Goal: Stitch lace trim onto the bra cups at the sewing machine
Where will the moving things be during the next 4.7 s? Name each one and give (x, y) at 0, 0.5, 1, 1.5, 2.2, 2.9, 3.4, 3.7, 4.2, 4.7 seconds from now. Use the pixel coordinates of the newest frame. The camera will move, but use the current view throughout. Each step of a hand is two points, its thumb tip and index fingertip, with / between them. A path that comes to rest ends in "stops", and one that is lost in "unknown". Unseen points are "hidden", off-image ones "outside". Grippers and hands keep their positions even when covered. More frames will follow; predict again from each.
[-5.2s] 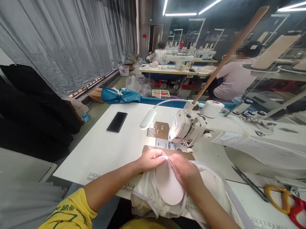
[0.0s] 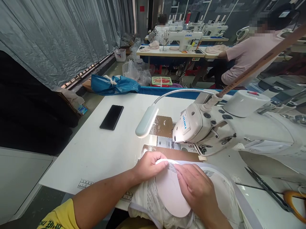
white lace bra with padded cups: (179, 194) (179, 195) (181, 197) (202, 216) (205, 221) (206, 220) (206, 220) (206, 217) stops
left hand: (168, 162)/(167, 165) (168, 162)/(167, 165) (167, 162)/(166, 168) (172, 185)/(177, 184) (170, 198)/(178, 201) (170, 202)/(181, 202) (170, 203)/(182, 202) (171, 202)/(183, 203) (171, 201)/(181, 201) (172, 200)/(181, 201)
right hand: (181, 171)/(174, 166) (181, 170)/(175, 165) (180, 172)/(175, 170) (180, 195)/(173, 191) (179, 202)/(174, 202) (181, 207)/(174, 207) (181, 207)/(175, 211) (181, 203)/(176, 208) (182, 205)/(174, 205) (183, 201)/(178, 206)

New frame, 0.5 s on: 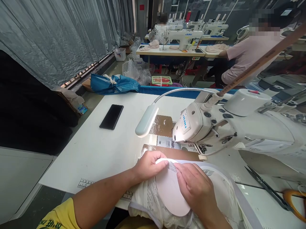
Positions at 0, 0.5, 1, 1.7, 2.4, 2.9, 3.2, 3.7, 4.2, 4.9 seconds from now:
white lace bra with padded cups: (179, 194) (181, 196) (202, 215) (205, 220) (206, 219) (206, 219) (205, 216) stops
left hand: (168, 162)/(167, 164) (166, 161)/(166, 167) (172, 185)/(177, 183) (170, 197)/(178, 201) (170, 201)/(181, 202) (170, 202)/(182, 201) (171, 201)/(183, 202) (171, 200)/(181, 200) (172, 199)/(181, 200) (170, 204)/(183, 203)
right hand: (181, 170)/(175, 164) (179, 171)/(175, 169) (180, 194)/(173, 190) (179, 201)/(174, 202) (181, 206)/(174, 206) (181, 207)/(175, 210) (181, 202)/(176, 207) (182, 204)/(174, 204) (182, 201)/(178, 205) (182, 205)/(177, 207)

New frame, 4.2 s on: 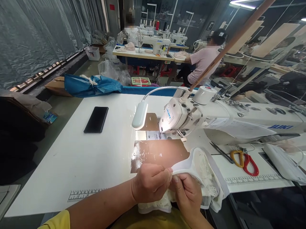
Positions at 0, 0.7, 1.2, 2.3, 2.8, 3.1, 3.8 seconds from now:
white lace bra with padded cups: (192, 178) (192, 178) (190, 177) (162, 192) (163, 188) (168, 185) (170, 185)
hand sewing needle with thread: hidden hidden hidden (161, 157) (170, 151) (191, 146) (214, 142)
left hand: (168, 177)/(175, 174) (167, 180)/(176, 175) (167, 178)/(174, 173) (159, 160)/(160, 161) (160, 158)/(161, 161) (159, 163)/(161, 160) (159, 157)/(158, 162)
right hand: (175, 176)/(172, 181) (175, 180)/(172, 183) (173, 176)/(170, 183) (163, 157)/(162, 164) (180, 144)/(178, 147) (194, 143)/(192, 146) (211, 144)/(213, 144)

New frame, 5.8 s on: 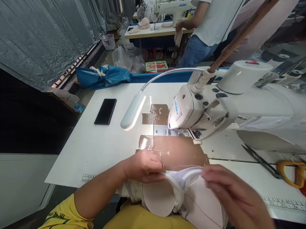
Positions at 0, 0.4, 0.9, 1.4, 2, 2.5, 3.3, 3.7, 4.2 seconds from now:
white lace bra with padded cups: (179, 194) (179, 189) (178, 186) (177, 188) (169, 192) (169, 189) stops
left hand: (166, 179)/(162, 175) (166, 179)/(164, 172) (166, 177)/(164, 170) (166, 175)/(167, 169) (164, 171)/(170, 174) stops
right hand: (210, 181)/(206, 178) (187, 182)/(177, 179) (186, 181)/(176, 178) (185, 179)/(177, 179) (177, 172)/(173, 176) (174, 171)/(171, 176) (172, 171)/(175, 177) (172, 172)/(171, 178) (171, 171)/(175, 178)

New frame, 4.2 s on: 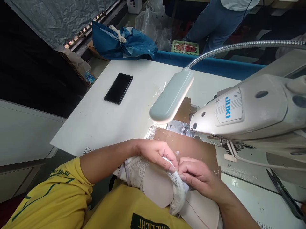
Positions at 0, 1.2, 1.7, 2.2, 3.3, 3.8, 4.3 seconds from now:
white lace bra with padded cups: (173, 191) (174, 189) (175, 190) (173, 197) (188, 212) (189, 199) (190, 201)
left hand: (174, 172)/(177, 176) (174, 172)/(178, 176) (174, 171)/(178, 174) (178, 166)/(179, 168) (181, 162)/(179, 162) (179, 156)/(182, 158) (180, 156)/(182, 157)
right hand: (180, 175)/(183, 182) (179, 174)/(182, 182) (180, 171)/(183, 177) (188, 168)/(184, 172) (187, 185)/(177, 181) outside outside

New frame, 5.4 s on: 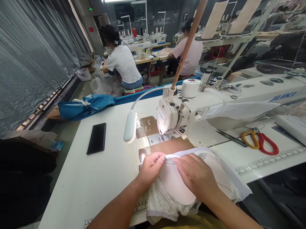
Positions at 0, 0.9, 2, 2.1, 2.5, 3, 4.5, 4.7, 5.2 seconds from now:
white lace bra with padded cups: (189, 181) (189, 181) (190, 181) (190, 181) (191, 181) (200, 192) (190, 177) stops
left hand: (165, 155)/(170, 160) (165, 156)/(168, 162) (166, 157)/(168, 162) (167, 157)/(168, 162) (165, 157)/(167, 164) (171, 179)/(177, 175) (169, 180)/(175, 172) (169, 180)/(175, 172) (171, 182)/(176, 173)
right hand: (180, 162)/(174, 161) (180, 161)/(174, 160) (179, 162)/(174, 160) (179, 162)/(174, 160) (179, 162)/(174, 162) (182, 185)/(178, 188) (179, 178)/(176, 185) (178, 178)/(176, 185) (179, 179)/(177, 188)

